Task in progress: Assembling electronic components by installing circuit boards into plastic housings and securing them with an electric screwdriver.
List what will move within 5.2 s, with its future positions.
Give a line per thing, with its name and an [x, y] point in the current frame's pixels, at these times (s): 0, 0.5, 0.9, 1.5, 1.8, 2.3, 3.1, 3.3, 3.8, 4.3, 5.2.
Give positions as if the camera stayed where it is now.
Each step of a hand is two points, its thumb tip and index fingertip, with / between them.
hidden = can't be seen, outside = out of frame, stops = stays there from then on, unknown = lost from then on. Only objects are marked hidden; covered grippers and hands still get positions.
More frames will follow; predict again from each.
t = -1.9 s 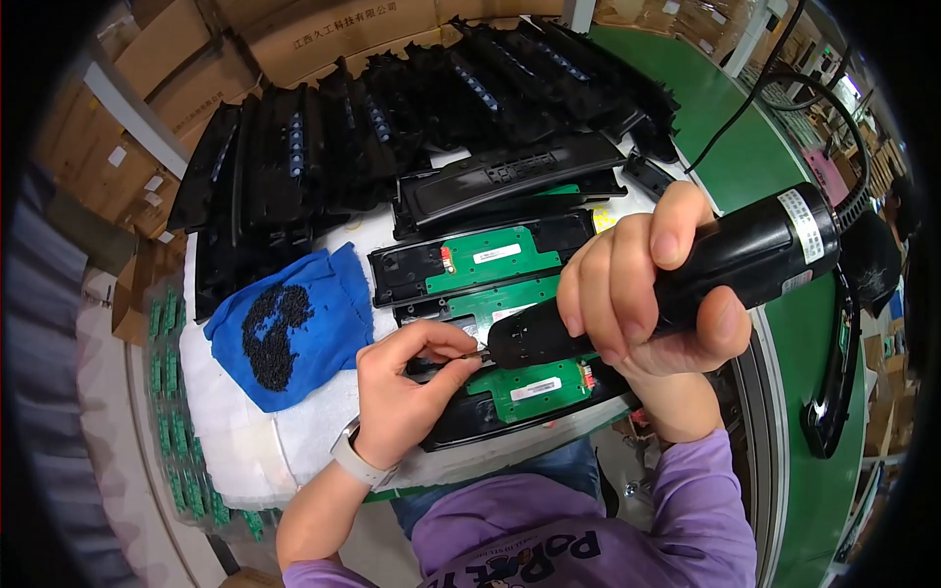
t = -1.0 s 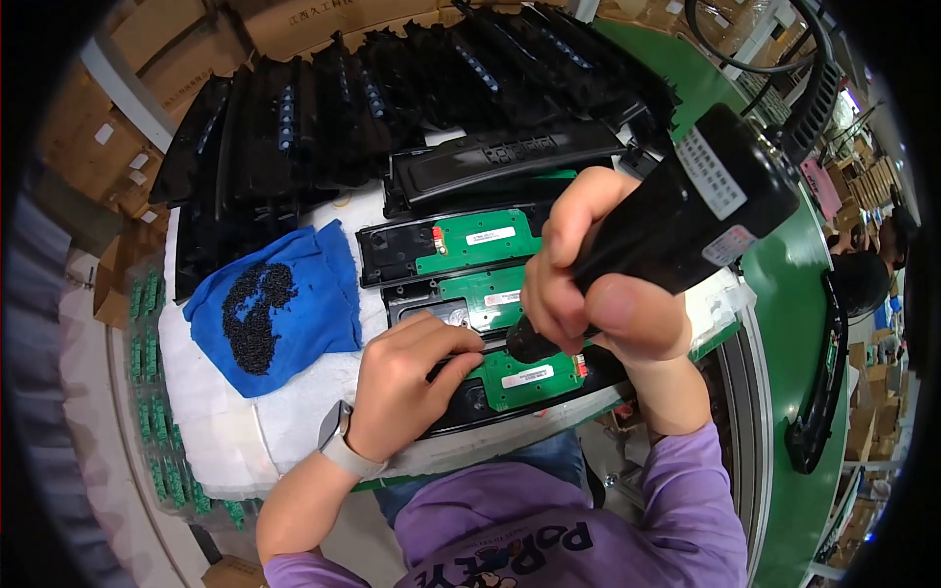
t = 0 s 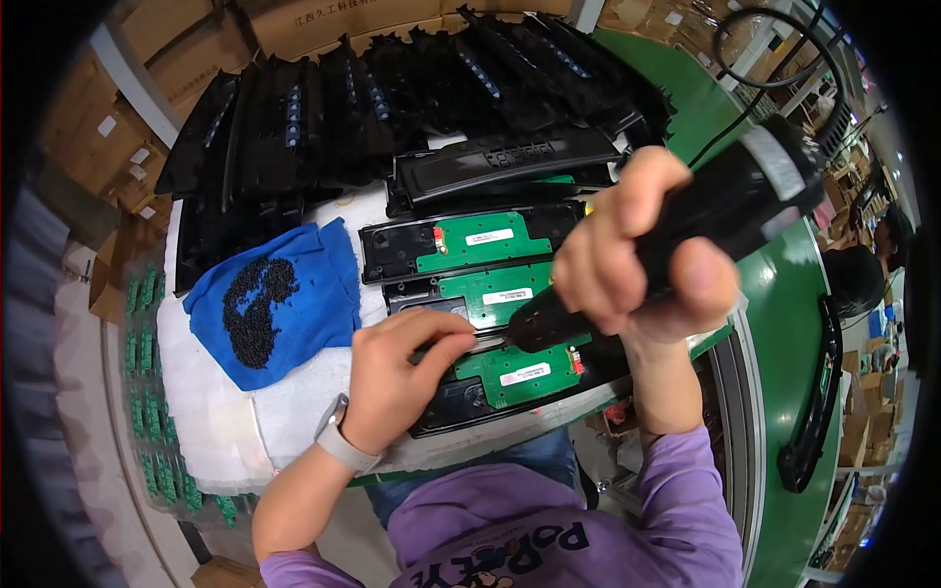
black electric screwdriver: [676, 235] [673, 246] [656, 242] [671, 254] [655, 275] [637, 305] [713, 252] [704, 244] [687, 244] [652, 227] [492, 150]
left hand: [463, 342]/[463, 331] [466, 350]/[466, 324] [470, 357]/[471, 339] [287, 289]/[265, 258] [253, 302]/[247, 301] [265, 293]/[259, 293] [361, 275]/[380, 272] [397, 295]/[416, 297] [433, 333]/[447, 329] [448, 356]/[452, 349] [399, 304]/[402, 300]
right hand: [701, 262]/[629, 210] [761, 234]/[694, 192] [721, 199]/[665, 179] [598, 341]/[576, 279] [551, 365]/[547, 297] [511, 401]/[528, 346] [771, 268]/[701, 207] [784, 256]/[702, 190] [790, 244]/[702, 166] [697, 215]/[607, 173] [410, 173]/[423, 157]

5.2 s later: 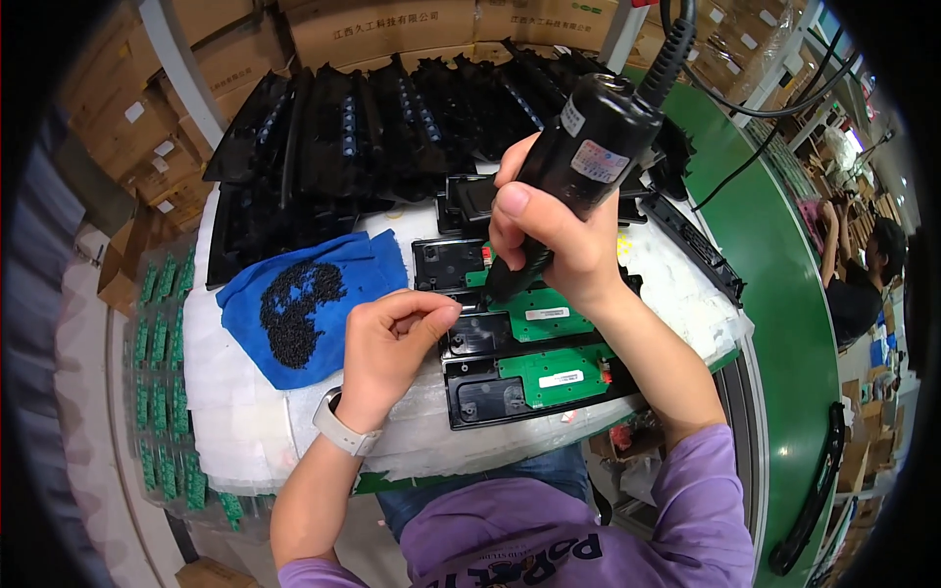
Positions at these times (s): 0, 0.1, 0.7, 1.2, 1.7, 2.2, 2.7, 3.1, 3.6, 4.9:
black electric screwdriver: [570, 184] [576, 179] [567, 181] [584, 186] [633, 222] [622, 220] [636, 220] [617, 199] [573, 185] [707, 253]
left hand: [453, 314]/[454, 311] [452, 311]/[454, 306] [445, 302]/[455, 300] [441, 299]/[458, 299] [472, 335]/[476, 315] [476, 346]/[478, 337] [394, 306]/[391, 299] [382, 293]/[375, 300] [375, 300]/[377, 272] [479, 343]/[477, 341]
right hand: [505, 194]/[507, 182] [510, 190]/[511, 180] [496, 203]/[499, 188] [528, 193]/[518, 181] [653, 199]/[595, 176] [659, 162]/[611, 151] [655, 200]/[613, 174] [556, 211]/[545, 185] [495, 210]/[507, 193] [803, 226]/[743, 185]

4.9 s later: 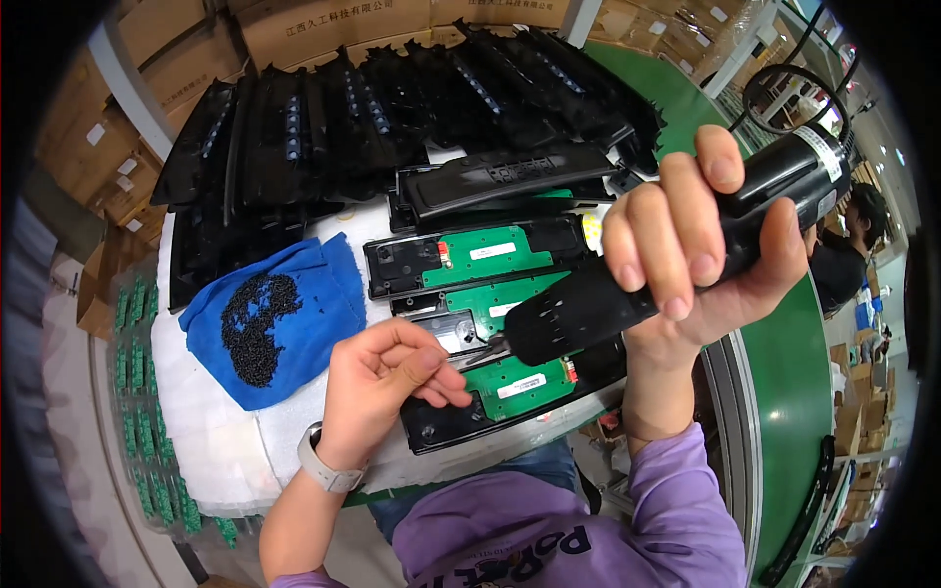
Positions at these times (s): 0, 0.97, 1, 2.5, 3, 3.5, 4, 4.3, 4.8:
black electric screwdriver: [684, 247] [637, 268] [630, 265] [642, 326] [657, 309] [665, 276] [677, 286] [678, 287] [671, 266]
left hand: [436, 351]/[435, 348] [454, 381]/[447, 371] [454, 381]/[446, 368] [283, 309]/[271, 305] [261, 300]/[255, 303] [353, 308]/[374, 308] [419, 345]/[432, 346] [436, 358]/[450, 358] [447, 374]/[453, 368]
right hand: [800, 212]/[727, 164] [745, 223]/[653, 178] [724, 220]/[624, 183] [673, 394]/[616, 292] [672, 377]/[615, 287] [731, 333]/[651, 250] [784, 286]/[717, 233] [783, 303]/[713, 242] [718, 264]/[628, 220]

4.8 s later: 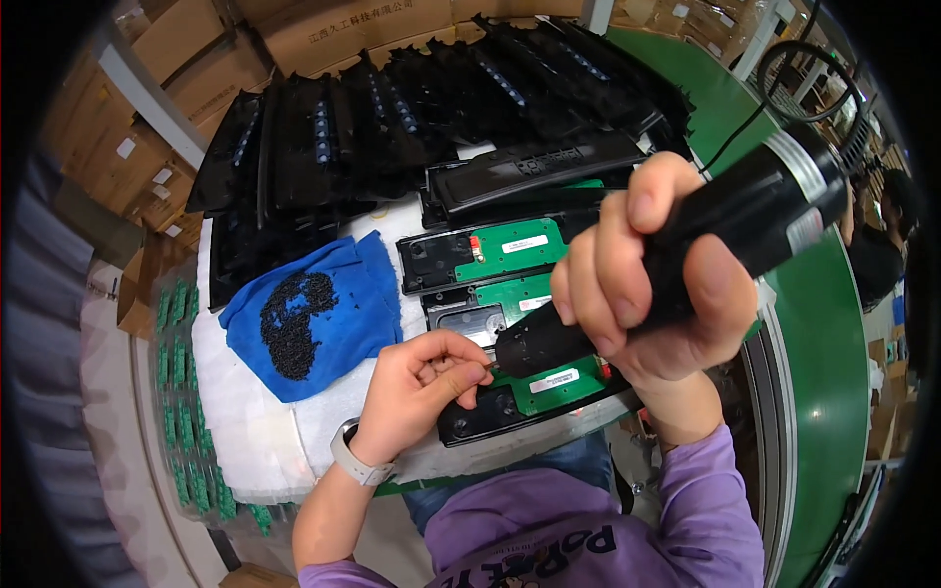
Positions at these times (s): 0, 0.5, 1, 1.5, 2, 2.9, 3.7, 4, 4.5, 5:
black electric screwdriver: [684, 253] [689, 239] [705, 227] [665, 220] [714, 242] [693, 281] [712, 240] [723, 248] [707, 281] [693, 289]
left hand: [477, 366]/[484, 360] [457, 334]/[466, 333] [451, 331]/[463, 337] [455, 331]/[465, 339] [451, 328]/[460, 334] [483, 372]/[481, 359] [416, 318]/[436, 311] [419, 311]/[441, 317] [450, 327]/[450, 324] [485, 370]/[472, 362]
right hand: [733, 249]/[639, 205] [602, 337]/[572, 258] [626, 294]/[607, 239] [575, 311]/[585, 250] [620, 306]/[613, 252] [775, 266]/[699, 224] [644, 309]/[622, 258] [634, 321]/[627, 271] [600, 349]/[612, 304] [781, 265]/[718, 227]

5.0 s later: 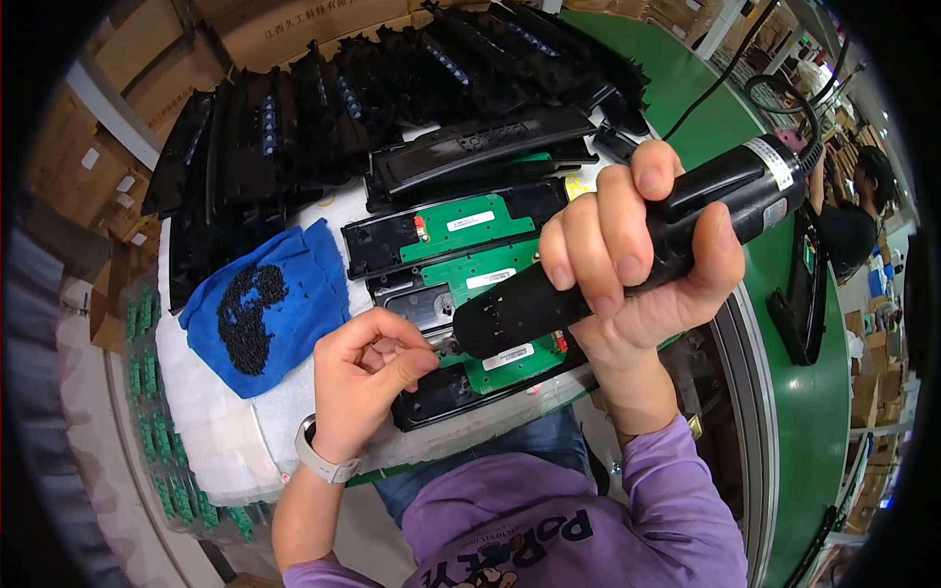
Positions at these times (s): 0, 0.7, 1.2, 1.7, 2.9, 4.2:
black electric screwdriver: [640, 247] [634, 244] [615, 284] [626, 364] [645, 273] [625, 255]
left hand: [434, 351]/[421, 344] [440, 352]/[432, 342] [376, 306]/[398, 297] [393, 310]/[408, 312] [462, 348]/[467, 352] [265, 396]/[249, 389]
right hand: [741, 217]/[662, 177] [713, 193]/[646, 165] [544, 395]/[525, 317] [491, 450]/[511, 405] [771, 240]/[722, 205] [713, 171]/[673, 168]

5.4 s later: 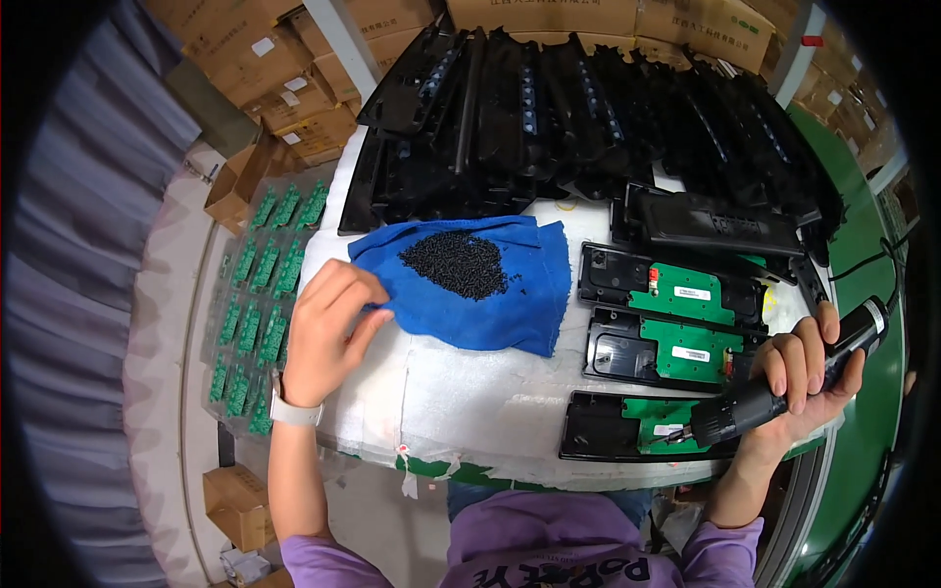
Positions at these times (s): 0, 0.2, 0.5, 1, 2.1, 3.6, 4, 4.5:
black electric screwdriver: [787, 379] [788, 380] [788, 379] [817, 384] [844, 425] [826, 404] [829, 406] [867, 389]
left hand: [385, 313]/[375, 301] [383, 344]/[380, 336] [416, 351]/[413, 346] [465, 267]/[464, 260] [494, 251]/[503, 259] [640, 361]/[642, 370] [642, 378]/[646, 378] [588, 327]/[607, 325]
right hand: [860, 348]/[834, 334] [861, 349]/[836, 336] [862, 348]/[835, 332] [875, 362]/[847, 339] [803, 495]/[781, 414] [883, 425]/[866, 366] [881, 424]/[865, 369] [859, 389]/[842, 352]

